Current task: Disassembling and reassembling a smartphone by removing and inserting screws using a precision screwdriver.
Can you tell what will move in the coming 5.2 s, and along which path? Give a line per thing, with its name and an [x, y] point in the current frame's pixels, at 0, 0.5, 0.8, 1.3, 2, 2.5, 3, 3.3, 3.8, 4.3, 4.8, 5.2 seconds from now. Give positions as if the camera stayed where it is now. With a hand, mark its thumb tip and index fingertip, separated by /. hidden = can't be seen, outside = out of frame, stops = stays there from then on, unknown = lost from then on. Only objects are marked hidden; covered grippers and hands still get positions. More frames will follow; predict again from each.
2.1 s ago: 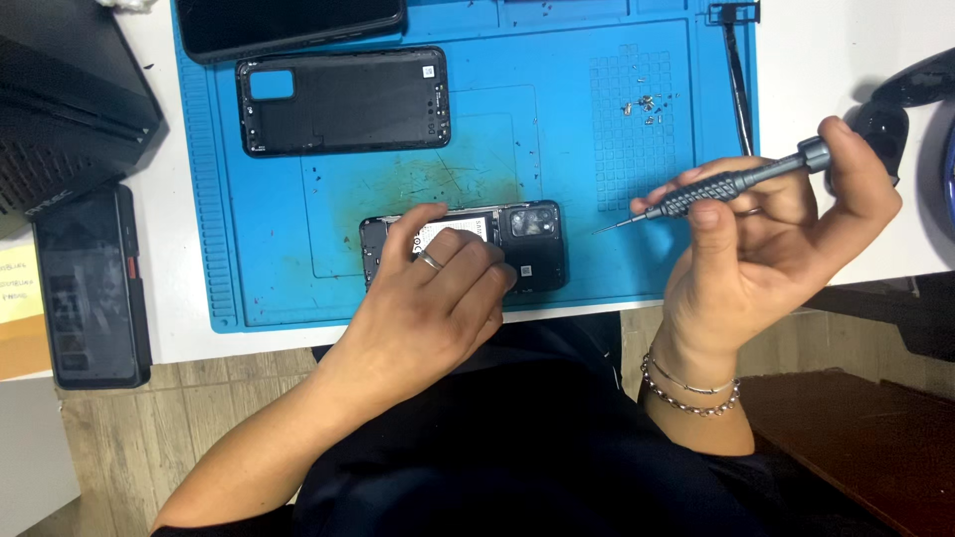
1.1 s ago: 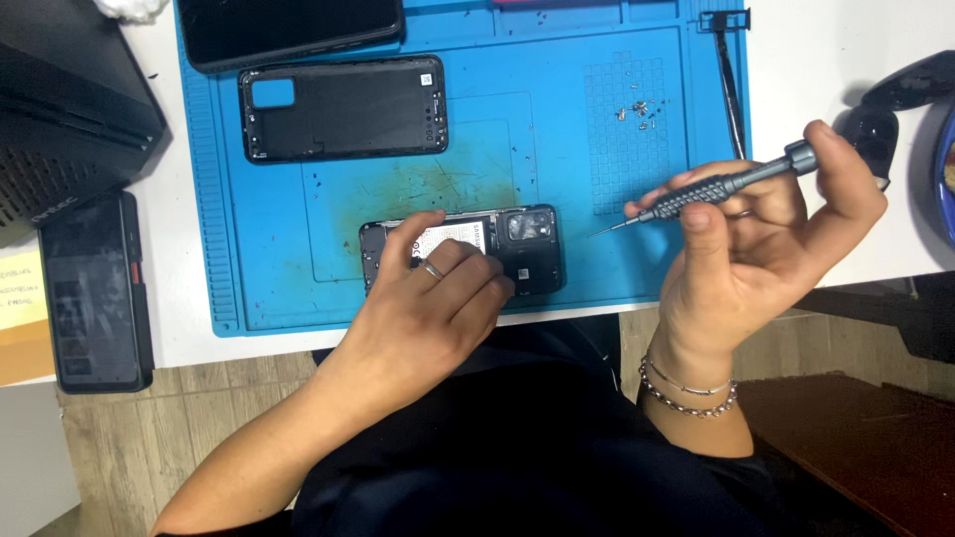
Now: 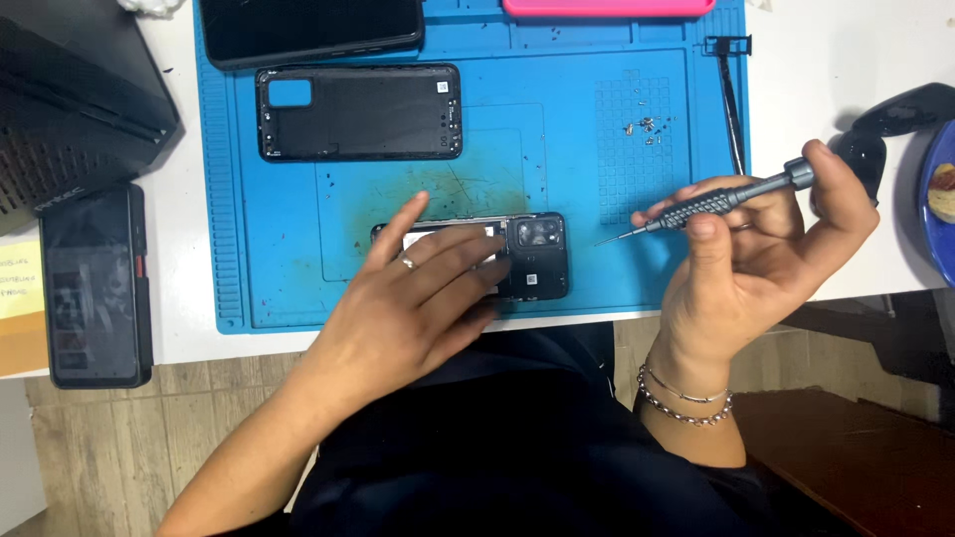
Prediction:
grey metal precision screwdriver: [716, 203] [681, 216] [569, 271] [549, 277] [528, 295] [509, 293] [522, 310] [512, 314] [514, 315] [504, 320] [508, 320] [620, 265]
left hand: [493, 293]/[490, 273] [488, 329]/[517, 277] [480, 325]/[502, 283] [476, 321]/[497, 284] [475, 322]/[498, 288] [471, 322]/[494, 286] [471, 321]/[492, 285] [474, 322]/[500, 275] [472, 325]/[495, 287] [475, 324]/[501, 282] [475, 329]/[498, 281] [469, 336]/[497, 290]
right hand: [702, 208]/[815, 161] [667, 213]/[775, 178] [551, 293]/[619, 251] [535, 298]/[590, 253] [526, 307]/[559, 281] [517, 325]/[550, 278] [530, 310]/[544, 296] [527, 323]/[532, 314] [518, 314]/[539, 308] [514, 320]/[515, 314] [506, 318]/[529, 324] [593, 282]/[682, 239]

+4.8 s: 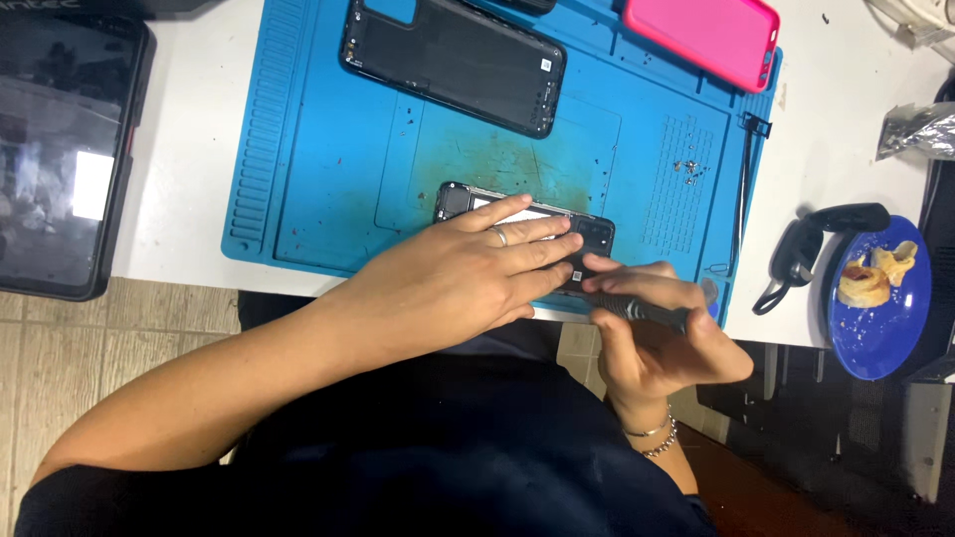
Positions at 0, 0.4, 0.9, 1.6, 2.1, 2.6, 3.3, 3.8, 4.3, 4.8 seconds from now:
grey metal precision screwdriver: [634, 309] [706, 282] [809, 275] stops
tiny phone screw: hidden hidden hidden hidden hidden [625, 206] [626, 225] [626, 229] stops
left hand: [535, 310]/[570, 270] [527, 316]/[568, 278] [602, 229]/[627, 208] [605, 125]/[610, 133] [598, 130]/[592, 145] [620, 194]/[625, 203] [622, 220]/[616, 233] [619, 224]/[618, 232] [618, 229]/[620, 234] [612, 238]/[615, 238]
right hand: [602, 306]/[699, 316] [669, 291]/[777, 273] [816, 283]/[900, 282] [818, 284]/[895, 277] [810, 280]/[891, 272] stops

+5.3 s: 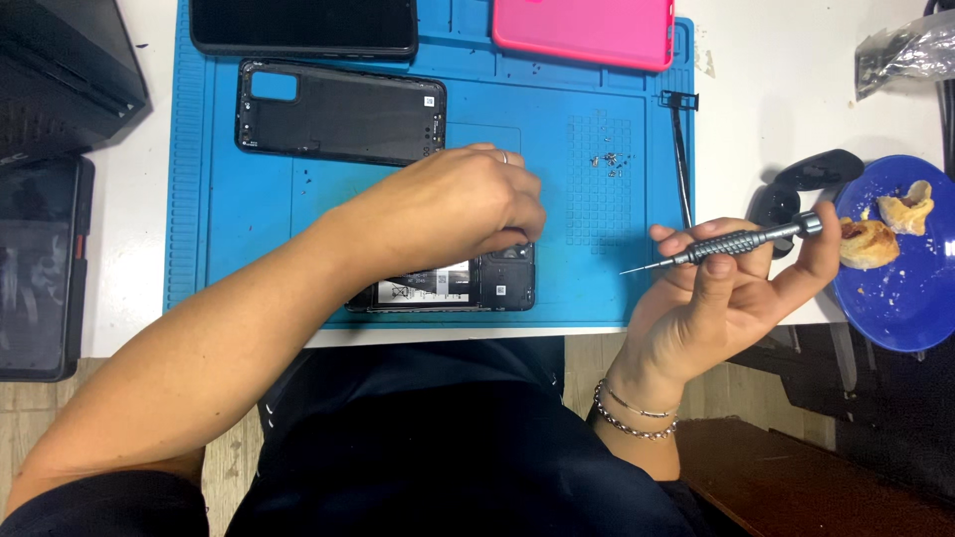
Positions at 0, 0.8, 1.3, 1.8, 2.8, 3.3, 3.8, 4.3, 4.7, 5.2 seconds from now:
grey metal precision screwdriver: [725, 245] [723, 245] [723, 243] [684, 220] [595, 203] [587, 208] [578, 202] [583, 210] stops
left hand: [516, 241]/[508, 245] [508, 238]/[504, 246] [518, 241]/[513, 244] [521, 235]/[517, 244] [509, 236]/[508, 233] [507, 233]/[509, 233] [509, 233]/[510, 233] [509, 237]/[508, 234] [507, 238]/[510, 232] [398, 117]/[438, 99]
right hand: [718, 246]/[825, 216] [718, 249]/[825, 216] [715, 250]/[827, 215] [677, 216]/[794, 196] [564, 212]/[653, 164] [563, 215]/[646, 174] [581, 213]/[631, 162] [565, 222]/[638, 193] [562, 219]/[633, 176] [575, 220]/[632, 177]

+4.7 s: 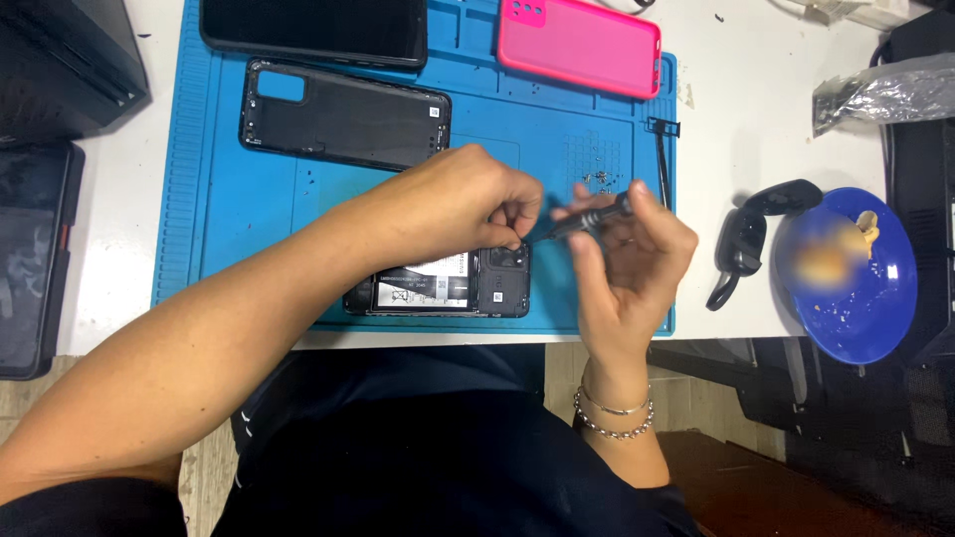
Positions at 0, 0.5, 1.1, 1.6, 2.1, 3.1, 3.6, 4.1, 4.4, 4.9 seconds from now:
grey metal precision screwdriver: [586, 221] [590, 224] [571, 223] [576, 218] [548, 190] [531, 188] [528, 197] [502, 203] [536, 202] [516, 212]
left hand: [510, 246]/[514, 240] [433, 124]/[477, 110] [517, 340]/[508, 276] [487, 314]/[499, 277] [474, 315]/[496, 270] [470, 315]/[489, 265] [470, 318]/[491, 265] stops
right hand: [567, 229]/[639, 192] [580, 231]/[639, 193] [560, 231]/[608, 189] [566, 219]/[622, 182] [535, 209]/[602, 157] [523, 203]/[582, 154] [512, 215]/[579, 170] [518, 224]/[542, 170] [517, 218]/[588, 176] [504, 237]/[556, 195]

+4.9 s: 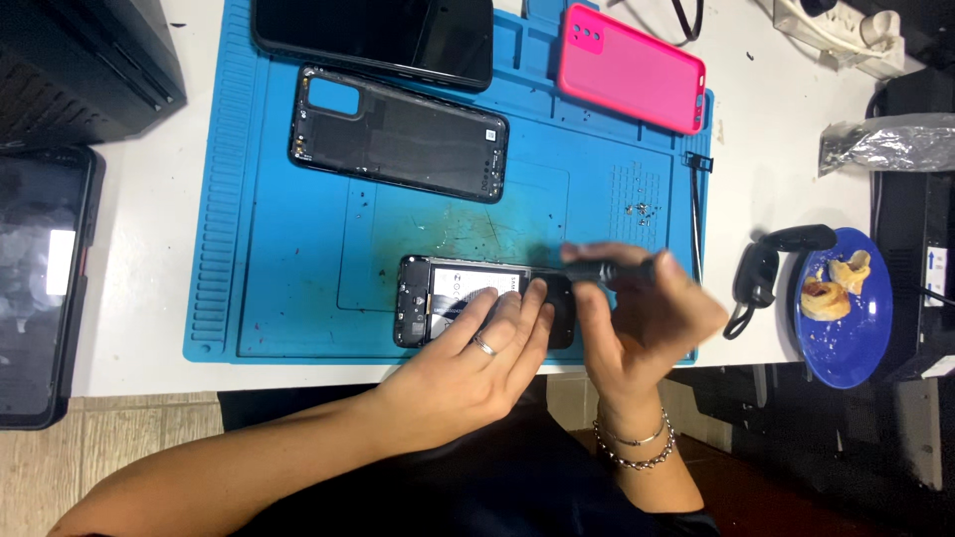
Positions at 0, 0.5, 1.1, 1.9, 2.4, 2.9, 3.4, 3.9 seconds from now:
grey metal precision screwdriver: [603, 273] [618, 258] [634, 256] [612, 253] [614, 228] [560, 194] [575, 193] [629, 247]
right hand: [575, 289]/[666, 272] [576, 270]/[676, 241] [612, 263]/[713, 236] [590, 265]/[677, 230] [603, 234]/[673, 184] [558, 199]/[575, 134] [570, 206]/[589, 134] [613, 256]/[693, 216]

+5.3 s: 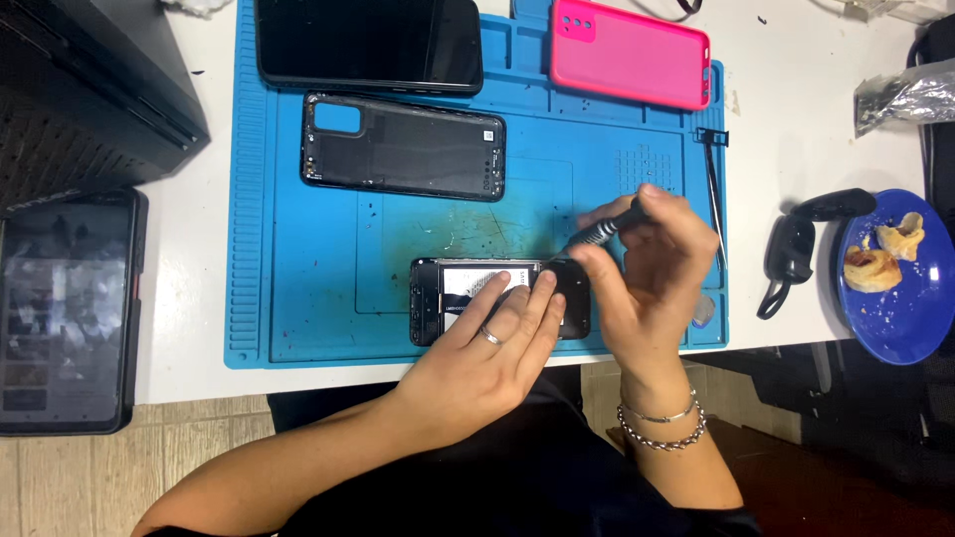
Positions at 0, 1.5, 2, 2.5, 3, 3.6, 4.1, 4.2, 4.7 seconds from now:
grey metal precision screwdriver: [601, 231] [601, 233] [559, 186] [572, 179] [657, 222] [608, 220] [601, 236] [596, 239] [605, 238]
left hand: [533, 353]/[559, 302] [535, 352]/[557, 301] [535, 350]/[560, 301] [533, 347]/[558, 301] [542, 348]/[566, 310] [553, 340]/[559, 301] [555, 338]/[558, 302] [551, 341]/[557, 302] [545, 344]/[556, 303]
right hand: [571, 249]/[648, 202] [578, 249]/[646, 204] [543, 204]/[579, 120] [551, 199]/[580, 119] [634, 233]/[725, 170] [577, 238]/[652, 179] [616, 242]/[642, 207] [602, 245]/[633, 218] [589, 249]/[640, 220]

